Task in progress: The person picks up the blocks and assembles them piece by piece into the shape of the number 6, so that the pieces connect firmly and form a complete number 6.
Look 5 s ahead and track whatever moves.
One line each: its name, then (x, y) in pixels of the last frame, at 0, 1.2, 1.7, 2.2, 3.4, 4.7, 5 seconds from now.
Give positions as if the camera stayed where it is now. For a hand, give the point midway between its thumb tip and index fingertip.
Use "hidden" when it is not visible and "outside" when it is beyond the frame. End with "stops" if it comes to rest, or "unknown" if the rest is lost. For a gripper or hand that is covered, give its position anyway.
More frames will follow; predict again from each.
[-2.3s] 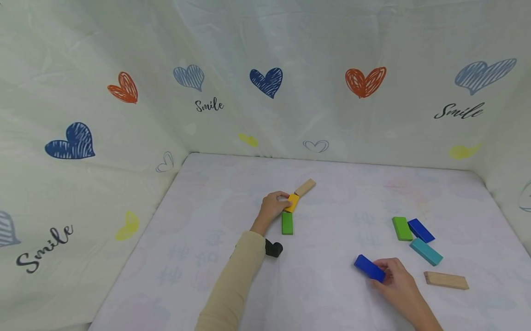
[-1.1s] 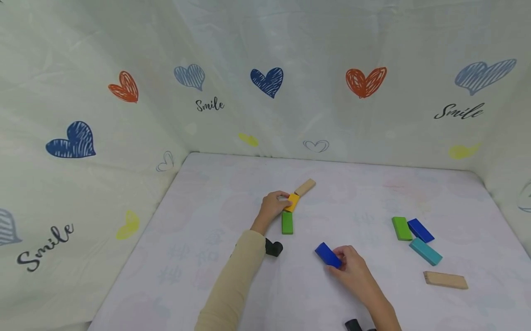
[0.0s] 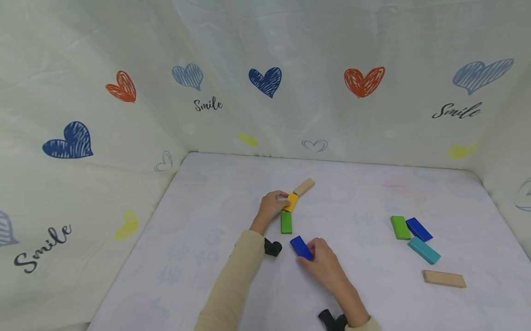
right hand: (301, 257) (293, 252) (294, 252) (294, 251) (358, 243) (465, 291) (460, 289)

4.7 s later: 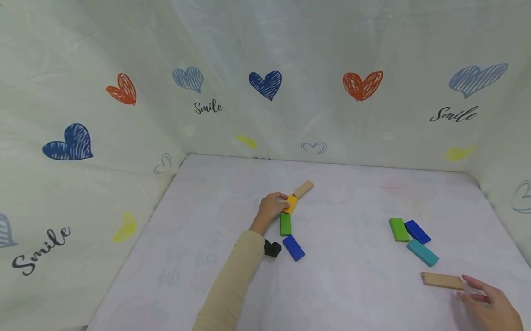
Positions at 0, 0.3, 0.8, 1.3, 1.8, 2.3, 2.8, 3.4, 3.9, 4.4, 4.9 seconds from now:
plain wooden block: (442, 280) (442, 280) (442, 280) (442, 281) (440, 279) (435, 275) (419, 268) (399, 258) (370, 240) (342, 219) (322, 216)
right hand: (463, 293) (458, 291) (453, 290) (453, 291) (453, 292) (449, 286) (433, 279) (411, 265) (378, 244) (351, 223) (330, 218)

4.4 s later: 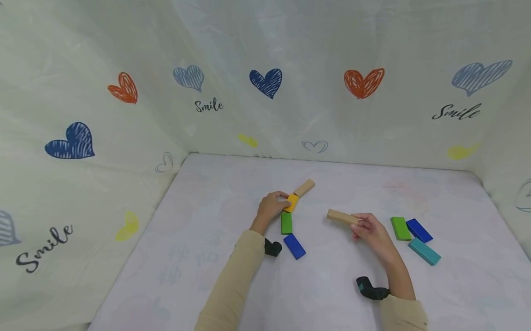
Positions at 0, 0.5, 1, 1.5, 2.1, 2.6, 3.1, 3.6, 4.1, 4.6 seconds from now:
plain wooden block: (343, 218) (323, 215) (311, 215) (308, 215) stops
right hand: (352, 222) (331, 217) (319, 213) (316, 212) (316, 212) (315, 211) (315, 210) (314, 210) (322, 209) (344, 213)

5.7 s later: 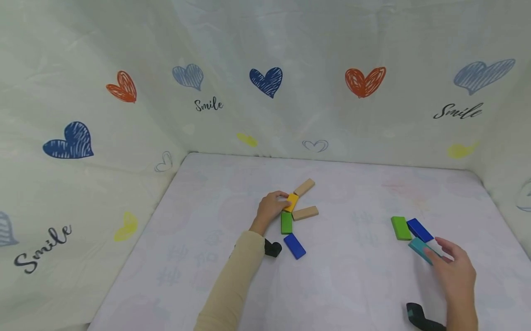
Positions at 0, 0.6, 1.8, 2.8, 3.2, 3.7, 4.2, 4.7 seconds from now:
teal block: (422, 250) (424, 250) (424, 251) (419, 251) (411, 251) (395, 248) (380, 243) (365, 237)
right hand: (436, 243) (434, 252) (433, 260) (427, 260) (419, 260) (403, 255) (387, 250) (371, 245)

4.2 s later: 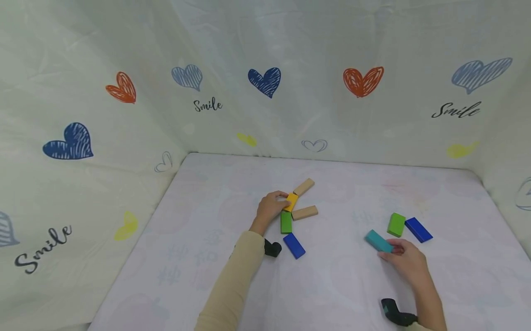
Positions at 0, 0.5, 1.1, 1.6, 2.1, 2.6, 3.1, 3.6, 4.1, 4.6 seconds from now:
teal block: (379, 242) (364, 236) (347, 226) (344, 224) (338, 219) (335, 216) (333, 215) stops
right hand: (386, 249) (370, 244) (353, 232) (349, 230) (343, 226) (339, 223) (337, 220) stops

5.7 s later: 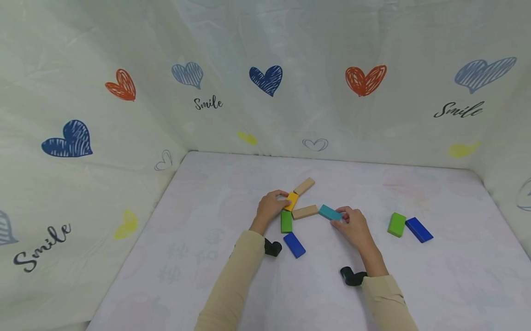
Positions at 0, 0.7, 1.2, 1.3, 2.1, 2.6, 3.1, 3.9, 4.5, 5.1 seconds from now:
right hand: (335, 218) (334, 218) (337, 217) (339, 217) (410, 226) (425, 230) (428, 231) (426, 233) (425, 235) (422, 242)

